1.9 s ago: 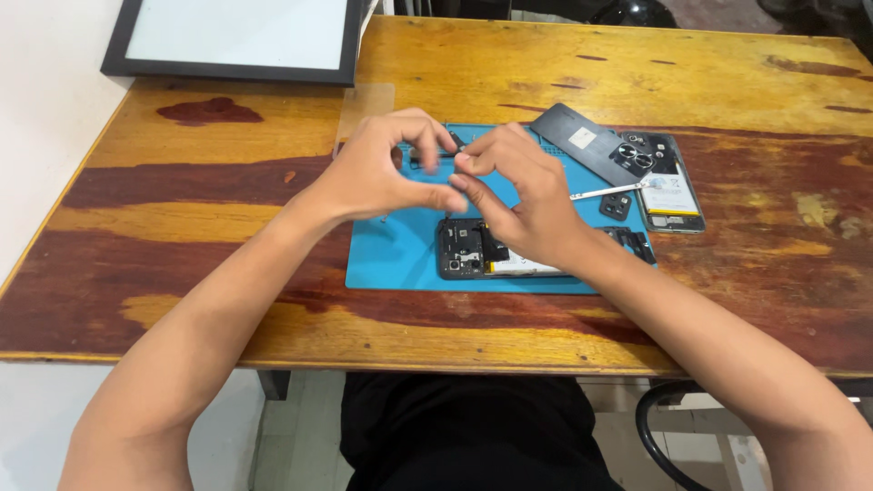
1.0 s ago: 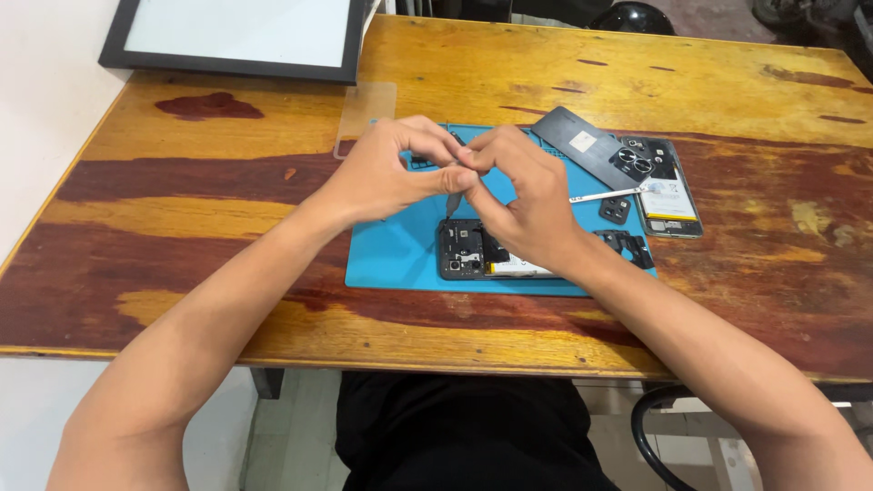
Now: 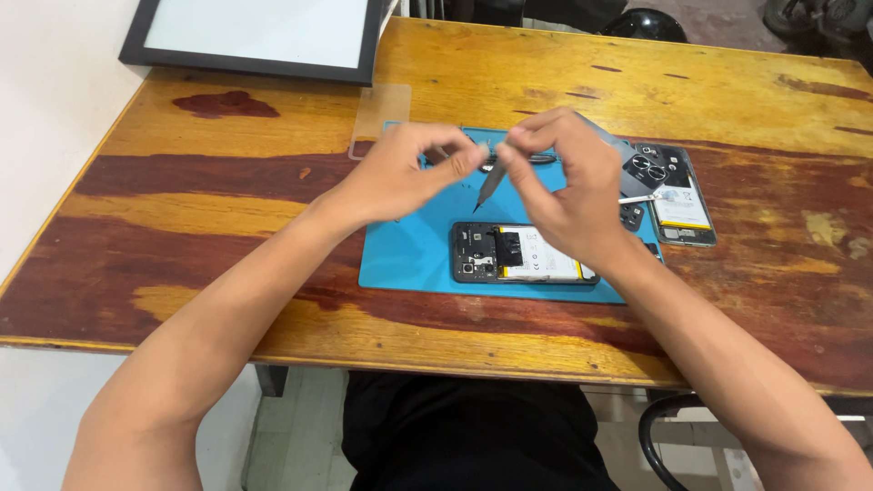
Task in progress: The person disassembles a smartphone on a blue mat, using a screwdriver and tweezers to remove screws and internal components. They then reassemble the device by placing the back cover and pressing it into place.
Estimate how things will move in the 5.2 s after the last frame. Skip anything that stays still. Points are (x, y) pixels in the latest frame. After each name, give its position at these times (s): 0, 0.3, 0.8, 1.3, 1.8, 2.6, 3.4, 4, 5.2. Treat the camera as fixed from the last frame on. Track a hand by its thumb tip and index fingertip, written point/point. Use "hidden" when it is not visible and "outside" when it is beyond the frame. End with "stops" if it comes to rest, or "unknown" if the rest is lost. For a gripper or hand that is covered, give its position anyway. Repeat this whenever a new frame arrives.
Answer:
grey precision screwdriver: (492, 176) (515, 161) (483, 204) (483, 207) (482, 206) (477, 208) (478, 218) (477, 217) (516, 179)
left hand: (477, 163)/(472, 169) (491, 212)/(484, 202) (473, 191)/(476, 184) (470, 186)/(464, 182) (473, 184)/(453, 201) (489, 250)/(477, 210) (487, 205)/(437, 202) (485, 203)/(475, 197) (472, 240)/(480, 214)
right hand: (504, 151)/(521, 147) (533, 131)/(549, 125) (495, 182)/(501, 173) (491, 184)/(496, 180) (493, 181)/(500, 177) (485, 196)/(495, 189) (488, 206)/(498, 198) (486, 203)/(499, 194) (536, 147)/(546, 142)

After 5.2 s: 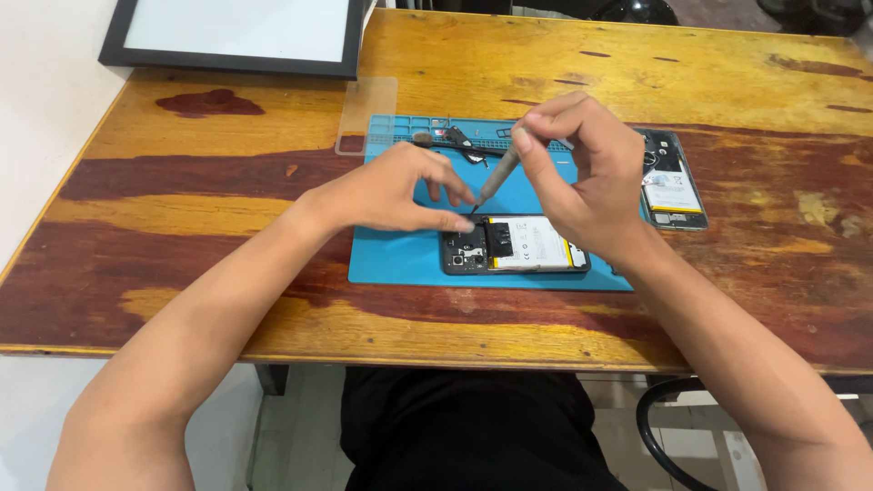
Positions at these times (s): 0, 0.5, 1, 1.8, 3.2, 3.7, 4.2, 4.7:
grey precision screwdriver: (502, 170) (509, 167) (508, 167) (487, 197) (506, 164) (469, 214) (466, 217) (464, 223)
left hand: (461, 234)/(469, 208) (464, 247)/(461, 235) (465, 252)/(469, 238) (444, 219)/(445, 214) (476, 220)/(471, 209) (460, 192)/(452, 183) (459, 205)/(462, 198) (456, 254)/(462, 243)
right hand: (521, 137)/(531, 132) (524, 130)/(534, 128) (523, 128)/(534, 129) (494, 169)/(506, 166) (530, 126)/(543, 122) (481, 185)/(491, 180) (473, 192)/(486, 186) (462, 207)/(478, 194)

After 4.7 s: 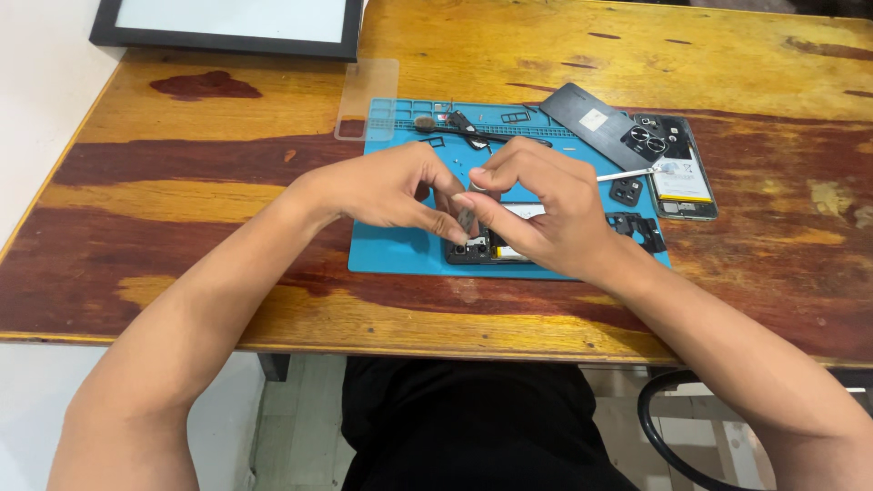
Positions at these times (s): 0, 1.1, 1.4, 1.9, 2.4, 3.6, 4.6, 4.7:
grey precision screwdriver: (469, 215) (464, 204) (467, 207) (477, 211) (475, 209) (474, 209) (505, 164) (513, 149)
left hand: (461, 247)/(467, 236) (471, 222)/(459, 212) (476, 221)/(440, 199) (471, 213)/(460, 189) (448, 213)/(439, 204) (438, 218)/(446, 211) (470, 219)/(463, 211) (466, 201)/(459, 191)
right hand: (469, 199)/(486, 185) (472, 202)/(486, 186) (471, 200)/(484, 185) (485, 188)/(503, 178) (485, 179)/(496, 173) (484, 180)/(496, 173) (529, 132)/(543, 129) (540, 114)/(556, 116)

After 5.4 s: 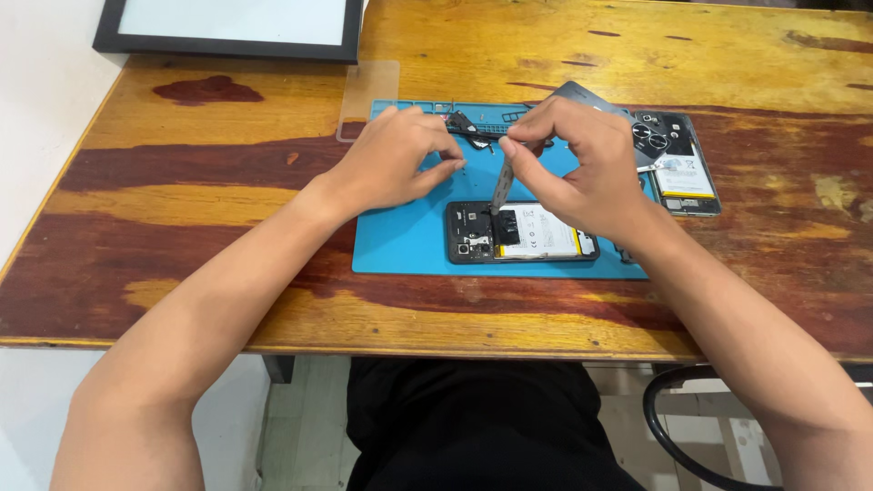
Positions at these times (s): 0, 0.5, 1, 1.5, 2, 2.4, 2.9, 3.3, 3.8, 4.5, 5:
grey precision screwdriver: (505, 179) (506, 184) (505, 186) (506, 187) (497, 195) (500, 193) (504, 190) stops
left hand: (457, 170)/(455, 165) (476, 204)/(479, 189) (509, 223)/(509, 198) (503, 213)/(494, 193) (503, 222)/(459, 200) (503, 224)/(462, 194) (501, 218)/(447, 205) (497, 232)/(502, 191) (499, 222)/(469, 185) (481, 256)/(484, 209) (482, 259)/(479, 213)
right hand: (507, 142)/(519, 142) (495, 156)/(532, 152) (489, 164)/(524, 161) (501, 161)/(527, 162) (497, 175)/(519, 180) (497, 169)/(520, 174) (492, 163)/(523, 173) (494, 164)/(522, 171) (503, 154)/(529, 163) (507, 152)/(530, 159) (505, 150)/(530, 156)

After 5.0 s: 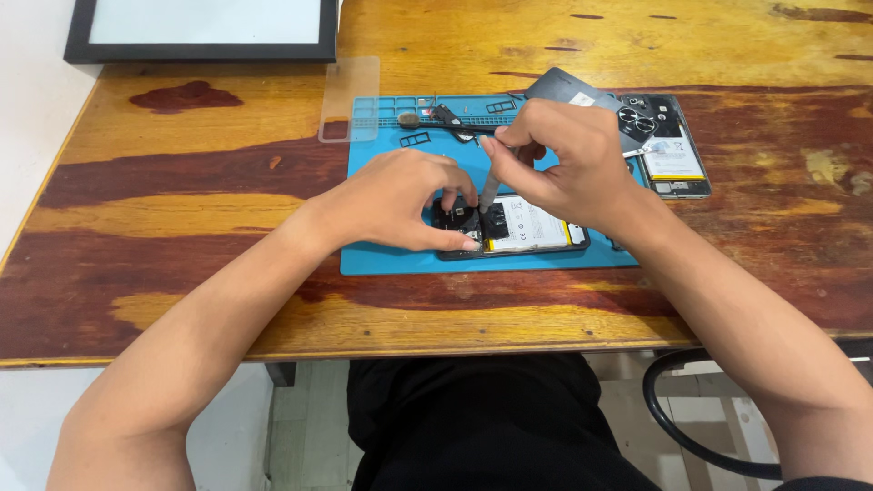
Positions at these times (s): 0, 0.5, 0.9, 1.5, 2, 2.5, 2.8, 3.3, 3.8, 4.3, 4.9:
grey precision screwdriver: (491, 181) (494, 182) (499, 177) (543, 145) (582, 180) (577, 180) (576, 184) (574, 192) (573, 199) (564, 207) (582, 192)
opened black smartphone with exposed battery: (511, 225) (511, 225) (511, 225) (511, 225) (511, 225) (496, 221) (492, 217) stops
left hand: (470, 253)/(466, 207) (469, 264)/(464, 202) (469, 263)/(466, 202) (462, 173)/(456, 169) (489, 289)/(518, 223) (464, 270)/(479, 226) (467, 263)/(476, 223) (464, 262)/(477, 220) stops
right hand: (486, 141)/(512, 146) (489, 144)/(515, 149) (494, 135)/(521, 140) (542, 78)/(572, 90) (588, 136)/(581, 120) (579, 144)/(590, 140) (571, 162)/(584, 153) (567, 168)/(580, 159) (558, 186)/(585, 165) (542, 201)/(575, 187) (548, 189)/(591, 184)

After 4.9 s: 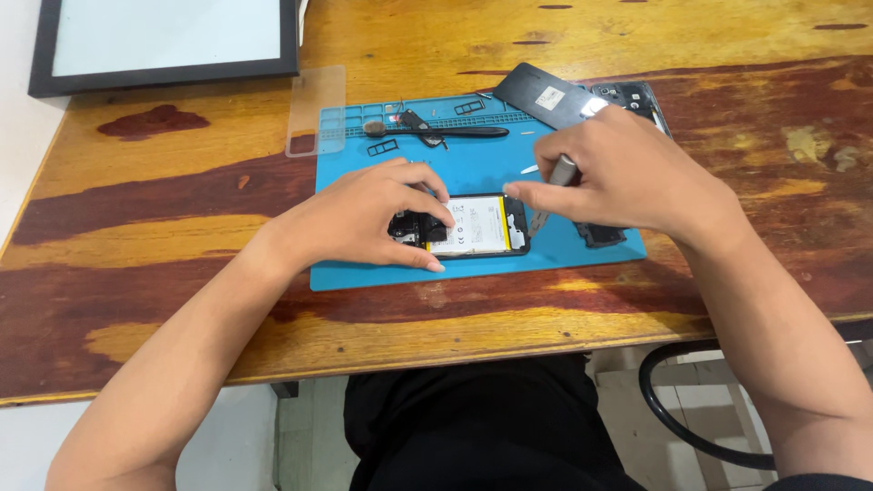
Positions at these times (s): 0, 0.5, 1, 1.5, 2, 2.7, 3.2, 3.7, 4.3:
grey precision screwdriver: (551, 194) (556, 199) (562, 196) (567, 198) (566, 200) (564, 201) (569, 172) (589, 138) (601, 118)
opened black smartphone with exposed battery: (457, 226) (455, 228) (458, 226) (458, 226) (457, 225) (456, 225) (457, 226) (459, 226) (460, 203)
left hand: (435, 274)/(447, 230) (433, 273)/(446, 229) (436, 273)/(448, 229) (435, 272)/(446, 229) (435, 272)/(445, 228) (436, 272)/(445, 227) (429, 275)/(430, 172) (428, 262)/(438, 211) (424, 240)/(418, 242)
right hand: (516, 193)/(561, 185) (545, 228)/(550, 195) (541, 229)/(559, 199) (556, 231)/(569, 203) (557, 225)/(570, 200) (546, 235)/(573, 207) (543, 188)/(580, 173) (557, 136)/(591, 132) (573, 111)/(608, 115)

